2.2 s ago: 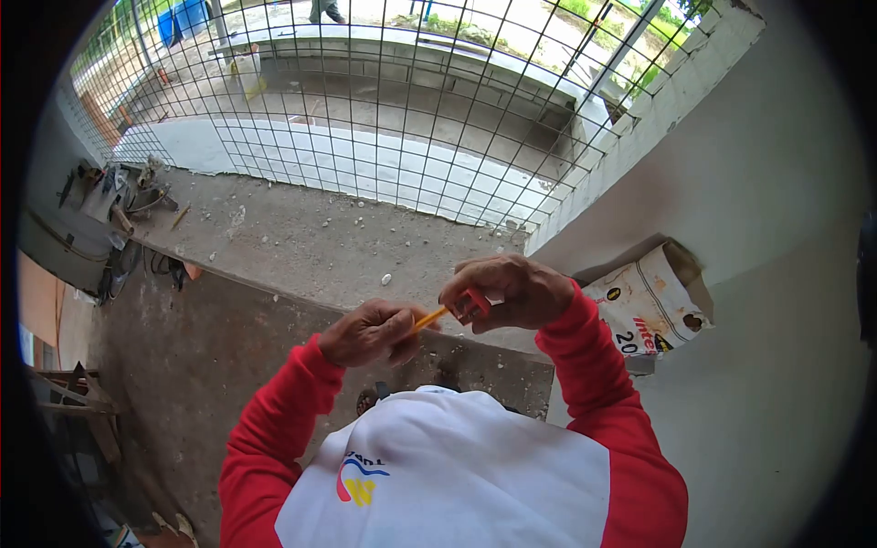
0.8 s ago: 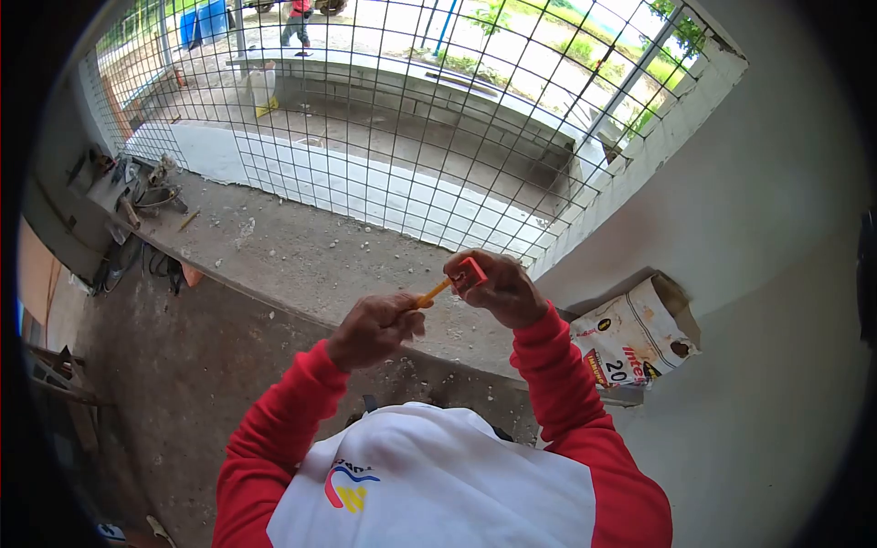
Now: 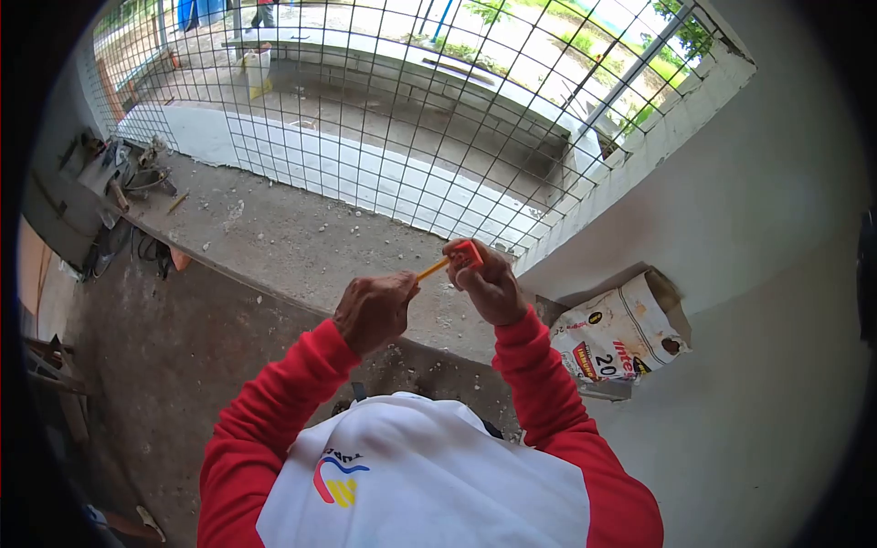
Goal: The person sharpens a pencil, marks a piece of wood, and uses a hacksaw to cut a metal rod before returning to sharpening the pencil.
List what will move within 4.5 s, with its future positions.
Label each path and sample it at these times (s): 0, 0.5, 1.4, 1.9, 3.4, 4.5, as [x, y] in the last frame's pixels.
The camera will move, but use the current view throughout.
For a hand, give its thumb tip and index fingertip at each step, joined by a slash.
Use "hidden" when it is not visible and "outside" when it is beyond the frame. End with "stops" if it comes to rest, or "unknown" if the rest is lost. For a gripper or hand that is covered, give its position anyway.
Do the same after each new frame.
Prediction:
yellow pencil: [426, 273] [417, 279] [418, 310] [414, 306] [417, 291] [402, 361]
red pencil sharpener: [465, 255] [456, 261] [458, 293] [447, 288] [442, 285] [431, 361]
left hand: [413, 290]/[412, 285] [408, 298]/[403, 289] [402, 322]/[408, 342] [404, 316]/[399, 331] [411, 307]/[403, 304] [395, 365]/[383, 375]
right hand: [457, 276]/[446, 257] [450, 276]/[439, 264] [460, 309]/[449, 280] [441, 303]/[432, 291] [451, 275]/[433, 279] [424, 367]/[420, 339]

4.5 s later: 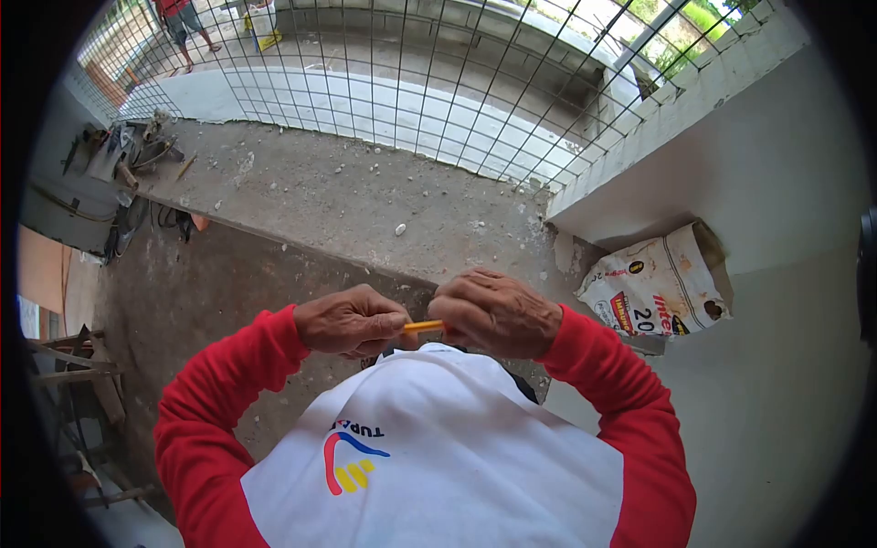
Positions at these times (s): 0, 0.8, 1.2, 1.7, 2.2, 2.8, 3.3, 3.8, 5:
yellow pencil: [418, 326] [426, 286] [416, 293] [426, 276] [429, 264] [424, 264] [426, 260] [423, 280] [424, 271]
red pencil sharpener: [451, 327] [453, 277] [444, 289] [446, 269] [448, 257] [446, 255] [444, 253] [443, 276] hidden
left hand: [408, 333]/[396, 342] [417, 300]/[404, 301] [406, 300]/[393, 310] [414, 290]/[398, 287] [416, 270]/[403, 271] [405, 274]/[393, 270] [408, 270]/[391, 270] [409, 294]/[396, 305] [413, 269]/[402, 290]
right hand: [444, 333]/[437, 303] [444, 299]/[441, 267] [438, 296]/[436, 270] [442, 283]/[441, 269] [443, 272]/[440, 261] [434, 261]/[433, 265] [439, 267]/[435, 256] [444, 255]/[446, 284] [443, 243]/[444, 251]

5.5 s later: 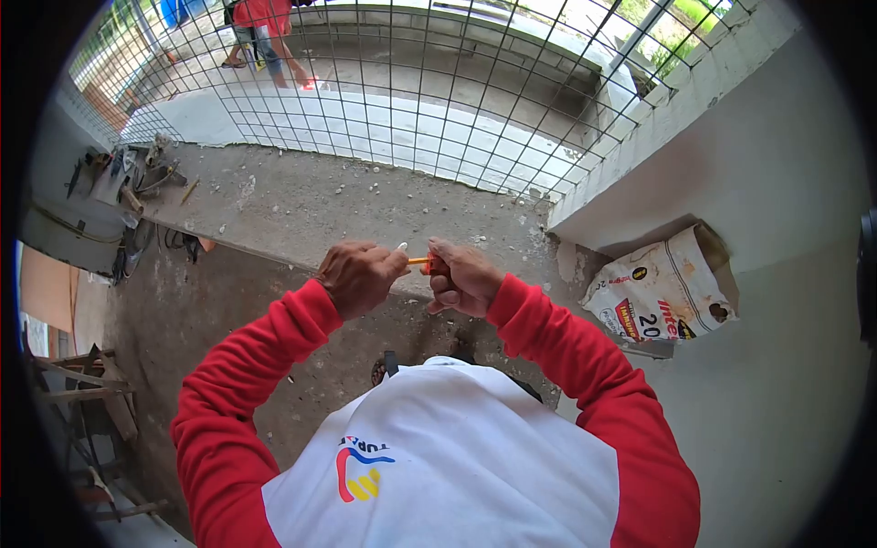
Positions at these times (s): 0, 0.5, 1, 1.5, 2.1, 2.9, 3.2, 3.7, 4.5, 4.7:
yellow pencil: [415, 260] [414, 264] [416, 289] [417, 291] [385, 273] [397, 290] [406, 288] [422, 296] [419, 312] [419, 326]
red pencil sharpener: [430, 263] hidden hidden hidden hidden [457, 279] [454, 287] [456, 289] [450, 294] [437, 316]
left hand: [405, 270]/[398, 264] [397, 276]/[383, 277] [407, 300]/[396, 309] [406, 299]/[409, 302] [380, 281]/[377, 290] [386, 291]/[393, 316] [396, 299]/[396, 301] [410, 307]/[411, 312] [408, 317]/[405, 335] [410, 332]/[407, 355]
right hand: [433, 240]/[433, 266] [427, 248]/[423, 259] [430, 272]/[426, 266] [427, 257]/[436, 270] [486, 257]/[491, 258] [468, 260]/[447, 281] [468, 275]/[441, 283] [472, 279]/[441, 271] [444, 311]/[431, 277] [434, 328]/[418, 294]

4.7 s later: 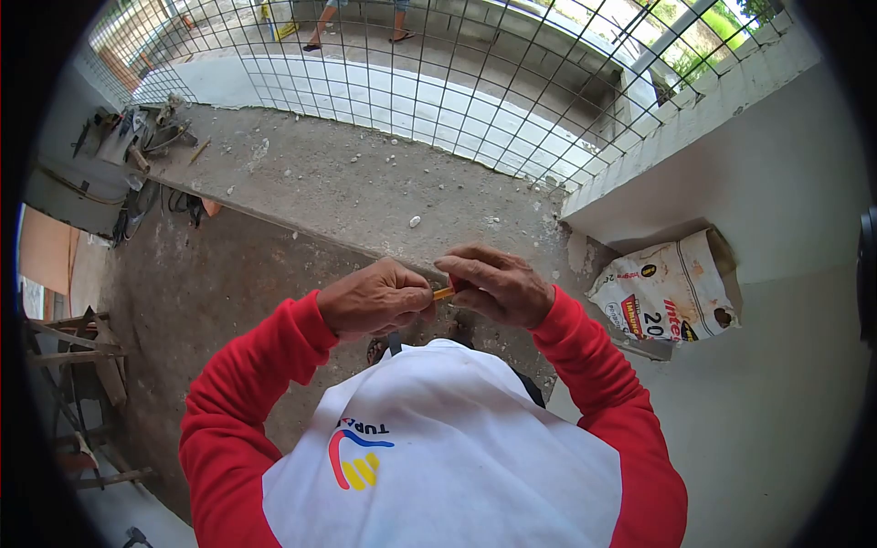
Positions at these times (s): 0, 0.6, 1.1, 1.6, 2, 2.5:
yellow pencil: [440, 293] [432, 302] [433, 262] [422, 248] [419, 252] [447, 274]
red pencil sharpener: [460, 284] hidden hidden [471, 251] hidden hidden
left hand: [430, 299]/[424, 323] [434, 287]/[416, 307] [429, 271]/[421, 271] [410, 255]/[403, 251] [413, 264]/[409, 270] [442, 283]/[431, 290]
right hand: [455, 297]/[443, 259] [455, 284]/[444, 265] [447, 245]/[441, 248] [476, 228]/[463, 253] [515, 280]/[519, 290] [570, 302]/[572, 295]

